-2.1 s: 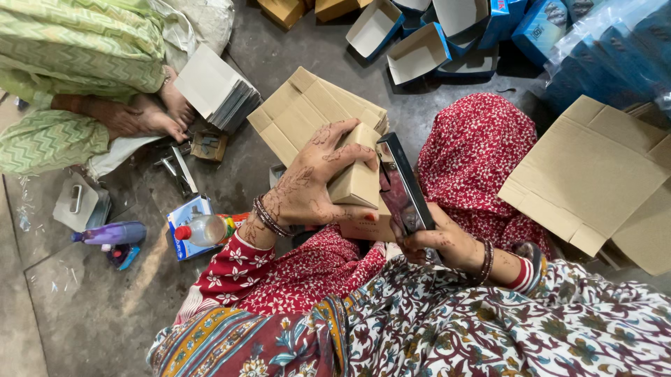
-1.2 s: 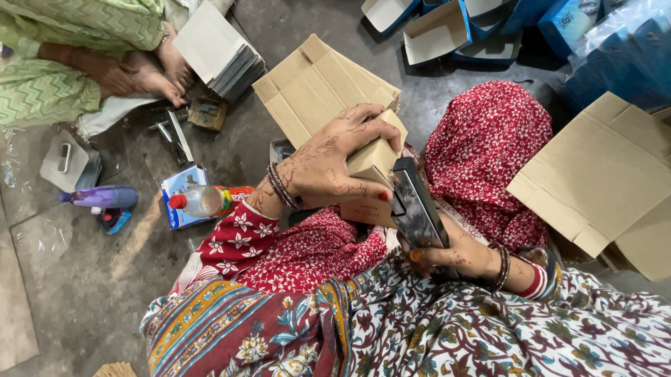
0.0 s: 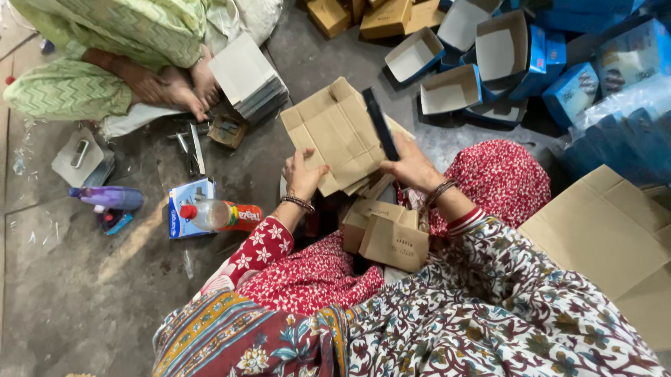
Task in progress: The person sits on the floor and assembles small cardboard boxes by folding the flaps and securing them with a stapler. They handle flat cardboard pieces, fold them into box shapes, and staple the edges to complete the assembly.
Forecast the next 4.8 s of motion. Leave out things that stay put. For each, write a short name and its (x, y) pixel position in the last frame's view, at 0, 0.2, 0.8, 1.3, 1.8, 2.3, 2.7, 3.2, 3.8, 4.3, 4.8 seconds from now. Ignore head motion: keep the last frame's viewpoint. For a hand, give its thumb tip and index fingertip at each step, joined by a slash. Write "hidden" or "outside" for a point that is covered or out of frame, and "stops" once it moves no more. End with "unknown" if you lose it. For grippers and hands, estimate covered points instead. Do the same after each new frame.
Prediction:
black and chrome plier stapler: (381, 126) (364, 131) (361, 109) (345, 128) (368, 105) (367, 110) (365, 115) (362, 127) (362, 127) (382, 133) (391, 136)
brown cardboard box blank: (338, 136) (330, 134) (341, 136) (340, 138) (274, 78) (382, 107) (414, 159) (410, 193) (417, 193) (373, 176) (353, 168)
left hand: (327, 169)/(310, 150) (315, 152)/(298, 136) (319, 154)/(298, 131) (319, 147)/(298, 131) (255, 110)/(257, 99) (347, 119)/(356, 108) (375, 135)/(369, 97) (396, 135)/(400, 114) (401, 158)/(416, 119) (367, 157)/(385, 115) (327, 150)/(348, 100)
right hand: (380, 162)/(385, 127) (376, 165)/(381, 139) (370, 144)/(380, 120) (362, 159)/(371, 134) (374, 143)/(386, 108) (453, 85)/(434, 67) (467, 133)/(483, 98) (418, 163)/(440, 127) (433, 151)/(453, 146) (414, 139)/(411, 122) (378, 157)/(393, 123)

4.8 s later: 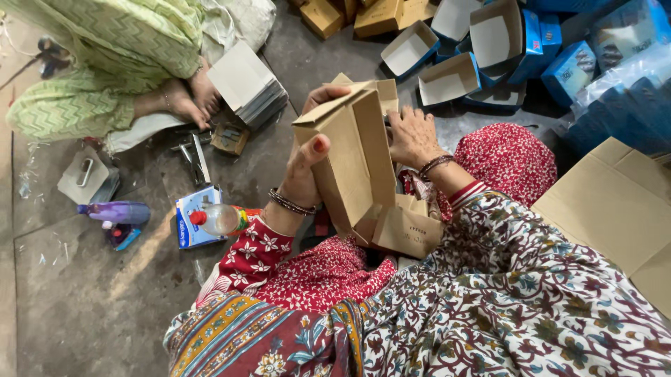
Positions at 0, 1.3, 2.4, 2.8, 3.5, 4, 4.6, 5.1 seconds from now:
black and chrome plier stapler: (389, 128) (458, 205) (446, 208) (438, 210) (425, 227) (381, 143) (339, 125) (339, 125)
brown cardboard box blank: (350, 159) (400, 180) (402, 186) (398, 188) (393, 175) (345, 108) (430, 102) (412, 164)
left hand: (322, 142)/(341, 92) (398, 235)/(410, 182) (400, 238)/(415, 191) (402, 237)/(410, 185) (398, 226)/(407, 168) (376, 140)/(330, 62) (399, 174)/(373, 70) (384, 150)/(406, 111)
right hand: (378, 151)/(391, 116) (457, 264)/(424, 240) (439, 263)/(421, 239) (418, 264)/(405, 244) (415, 277)/(407, 260) (377, 164)/(380, 122) (506, 96)/(476, 96) (473, 148)/(462, 139)

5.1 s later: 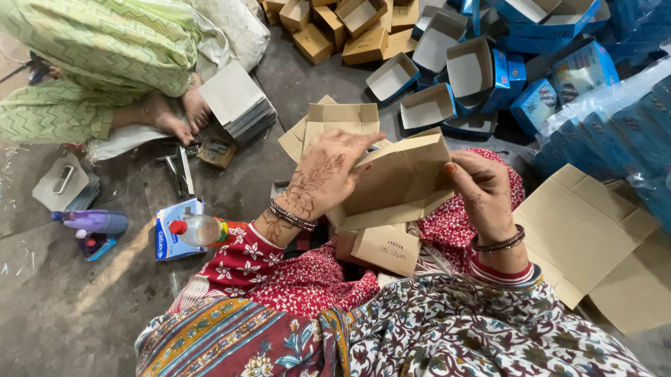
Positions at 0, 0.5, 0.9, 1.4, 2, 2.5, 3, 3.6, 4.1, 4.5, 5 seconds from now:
black and chrome plier stapler: (328, 143) (328, 143) (328, 143) (328, 143) (328, 143) (369, 152) (397, 158) (438, 207) (436, 205) (418, 211) (423, 219)
brown cardboard box blank: (394, 182) (380, 191) (380, 182) (366, 202) (369, 201) (341, 172) (341, 166) (368, 157) (377, 167) (380, 181) (380, 184)
left hand: (368, 168)/(389, 133) (361, 163)/(390, 152) (354, 160)/(380, 142) (361, 168)/(377, 135) (359, 165)/(387, 146) (315, 145)/(341, 117) (322, 148)/(340, 118) (382, 202)/(382, 145) (391, 218)/(392, 159) (394, 231)/(396, 169) (388, 235)/(395, 171)
right hand: (451, 169)/(440, 160) (434, 161)/(406, 150) (429, 159)/(413, 142) (379, 179)/(380, 160) (386, 156)/(385, 143) (359, 169)/(358, 153) (381, 147)/(386, 145) (458, 254)/(412, 230) (446, 249)/(410, 230) (413, 257)/(405, 248) (431, 276)/(397, 240)

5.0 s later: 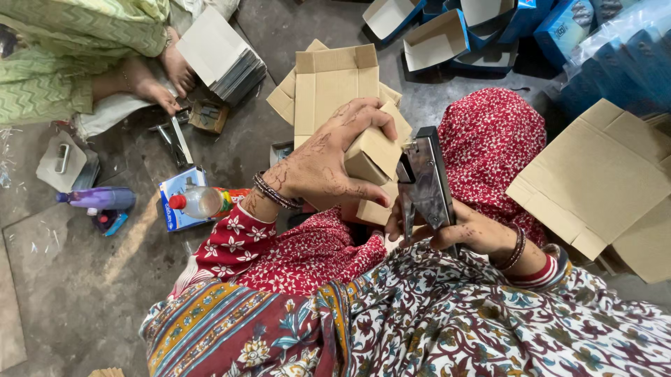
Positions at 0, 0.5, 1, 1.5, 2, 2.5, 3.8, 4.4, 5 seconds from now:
black and chrome plier stapler: (425, 184) (420, 210) (415, 202) (423, 102) (380, 88) (335, 104) (329, 93) stops
brown cardboard box blank: (377, 147) (379, 150) (374, 142) (344, 222) stops
brown cardboard box blank: (337, 86) (337, 86) (337, 86) (330, 100) (324, 96) outside (408, 78) (481, 151) (460, 148)
left hand: (386, 207)/(390, 134) (386, 212)/(392, 143) (384, 195)/(381, 133) (324, 122)/(309, 100) (301, 107)/(269, 81) (254, 31)/outside (388, 128)/(343, 70) (444, 165)/(425, 150) (424, 147)/(429, 126)
right hand: (435, 244)/(399, 207) (435, 267)/(403, 228) (418, 258)/(397, 224) (417, 145)/(402, 123) (376, 127)/(373, 124) (342, 119)/(342, 81) (435, 117)/(489, 56) (497, 151)/(550, 114) (508, 142)/(533, 108)

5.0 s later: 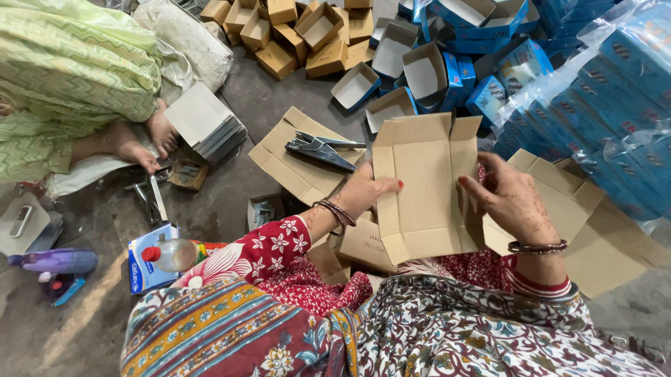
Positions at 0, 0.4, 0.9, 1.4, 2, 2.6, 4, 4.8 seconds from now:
black and chrome plier stapler: (323, 151) (323, 151) (323, 151) (323, 151) (323, 151) (378, 144) (430, 207) (422, 217)
brown cardboard box blank: (428, 188) (420, 191) (402, 184) (385, 177) (337, 173) (328, 167) (376, 161) (387, 189)
left hand: (399, 190)/(400, 173) (396, 167)/(400, 140) (383, 144)/(382, 130) (379, 163)/(385, 123) (344, 177)/(338, 132) (319, 160)/(319, 124) (371, 210)/(374, 159) (380, 241)/(393, 190)
right hand: (464, 179)/(478, 153) (458, 164)/(454, 142) (386, 159)/(406, 136) (398, 148)/(403, 141) (349, 135)/(345, 122) (376, 139)/(361, 147) (450, 266)/(400, 242) (407, 271)/(403, 267)

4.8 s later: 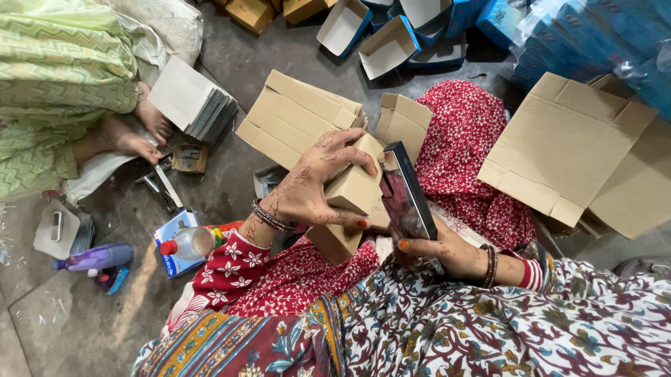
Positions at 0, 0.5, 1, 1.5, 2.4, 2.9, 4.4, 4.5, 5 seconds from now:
black and chrome plier stapler: (406, 197) (397, 221) (384, 215) (312, 145) (251, 147) (251, 147) (251, 147) (251, 147) (319, 144)
brown cardboard box blank: (356, 176) (354, 169) (346, 163) (250, 111) (354, 167) (368, 199) (371, 196) (367, 196) (266, 154)
left hand: (364, 227)/(371, 169) (365, 217)/(366, 163) (361, 212)/(355, 154) (284, 128)/(205, 87) (325, 156)/(346, 108) (342, 178)/(374, 157) (346, 160)/(382, 129) (343, 158)/(376, 132) (220, 146)/(236, 109)
right hand: (403, 248)/(400, 242) (417, 276)/(391, 236) (399, 268)/(382, 238) (342, 163)/(332, 128) (391, 150)/(379, 122) (399, 163)/(374, 157) (386, 144)/(395, 139) (375, 141)/(387, 132) (338, 165)/(325, 120)

